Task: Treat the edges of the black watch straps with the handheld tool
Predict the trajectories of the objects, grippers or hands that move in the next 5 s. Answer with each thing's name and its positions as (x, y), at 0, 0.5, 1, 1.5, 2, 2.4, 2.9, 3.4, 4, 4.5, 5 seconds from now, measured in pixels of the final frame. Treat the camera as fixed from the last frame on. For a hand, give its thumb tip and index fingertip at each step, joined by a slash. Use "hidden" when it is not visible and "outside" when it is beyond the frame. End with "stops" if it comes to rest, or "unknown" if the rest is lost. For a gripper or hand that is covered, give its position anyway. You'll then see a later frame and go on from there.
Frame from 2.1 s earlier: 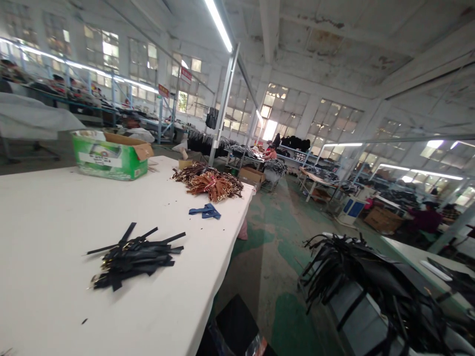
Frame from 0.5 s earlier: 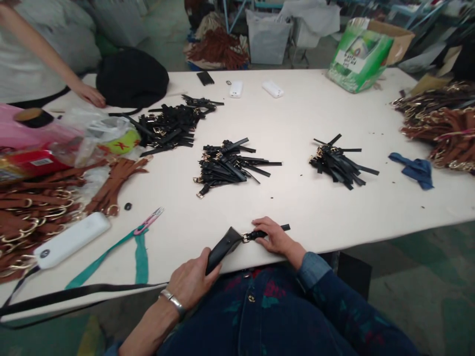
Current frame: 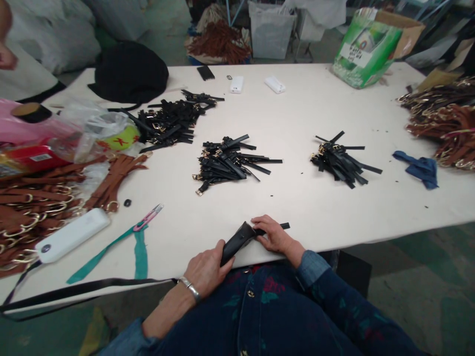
black handheld edge tool: (235, 243) (232, 249) (223, 247) (235, 239) (230, 242) (232, 250) (240, 254) (246, 254) (247, 254) (238, 248) (250, 247)
black watch strap with gold buckle: (267, 229) (267, 228) (266, 229) (269, 229) (269, 231) (270, 236) (274, 237) (272, 240) (273, 239) (271, 239) (274, 237)
left hand: (234, 257)/(226, 251) (229, 264)/(222, 257) (221, 263)/(213, 258) (231, 254)/(223, 248) (227, 257)/(219, 253) (229, 264)/(222, 260) (236, 267)/(229, 262) (243, 270)/(235, 263) (244, 269)/(236, 262) (237, 264)/(229, 259) (247, 263)/(239, 256)
right hand: (258, 238)/(253, 231) (261, 235)/(253, 227) (257, 235)/(254, 227) (257, 238)/(256, 222) (262, 237)/(262, 233) (266, 242)/(263, 241) (267, 249)/(266, 246) (271, 246)/(267, 241) (273, 245)/(267, 239) (273, 244)/(267, 234) (273, 243)/(266, 235)

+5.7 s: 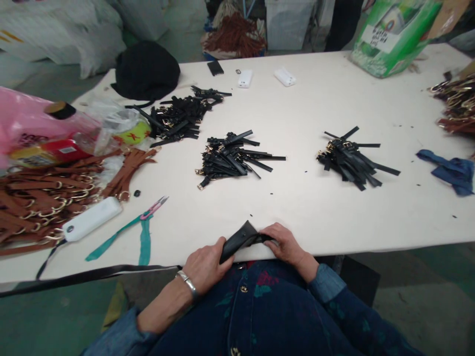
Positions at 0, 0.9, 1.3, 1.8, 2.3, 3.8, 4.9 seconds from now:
black handheld edge tool: (237, 242) (230, 252) (234, 240) (237, 249) (239, 254) (228, 241) (234, 246)
left hand: (232, 257)/(225, 250) (224, 266)/(218, 259) (229, 254)/(223, 249) (232, 264)/(226, 256) (234, 271)/(229, 260) (224, 258)/(218, 252) (229, 260)/(223, 255)
right hand: (266, 243)/(259, 234) (265, 243)/(259, 233) (264, 245)/(259, 232) (263, 246)/(258, 235) (263, 244)/(257, 237) (259, 240)/(259, 235) (259, 242)/(259, 244)

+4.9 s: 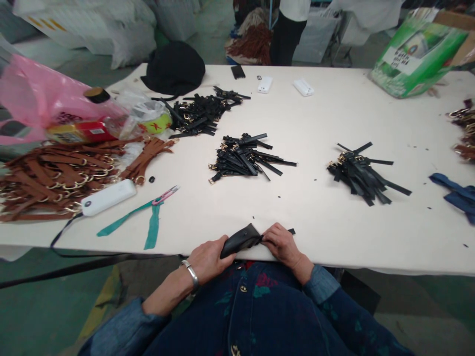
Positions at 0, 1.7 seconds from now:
black handheld edge tool: (239, 241) (222, 236)
black watch strap with gold buckle: (272, 235) (265, 219)
left hand: (233, 254)/(228, 249) (216, 246)/(216, 241)
right hand: (264, 242)/(263, 244) (270, 226)/(266, 218)

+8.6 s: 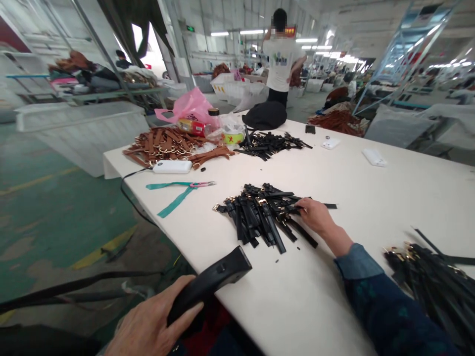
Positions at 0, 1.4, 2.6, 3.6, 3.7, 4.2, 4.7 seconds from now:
black handheld edge tool: (210, 283) hidden (215, 285) (212, 291) (212, 292) (208, 298) (212, 293)
black watch strap with gold buckle: (296, 209) (255, 285) (268, 291) (263, 294) (263, 296) (264, 294) (267, 294)
right hand: (297, 207)/(296, 209) (248, 287)/(246, 278) (254, 289)/(252, 279) (254, 292)/(252, 283) (254, 290)/(251, 283) (255, 288)/(251, 291) (255, 281)/(255, 288)

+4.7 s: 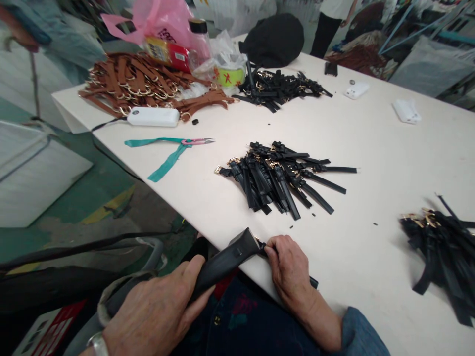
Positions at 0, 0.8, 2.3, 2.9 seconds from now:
black handheld edge tool: (225, 261) (225, 241) (237, 254) (230, 258)
left hand: (206, 286)/(202, 275) (218, 255)/(211, 246) (225, 265)/(220, 256) (212, 271)/(209, 262)
right hand: (269, 248)/(269, 254) (268, 247)/(267, 250) (275, 263)/(269, 252) (272, 263)/(266, 250)

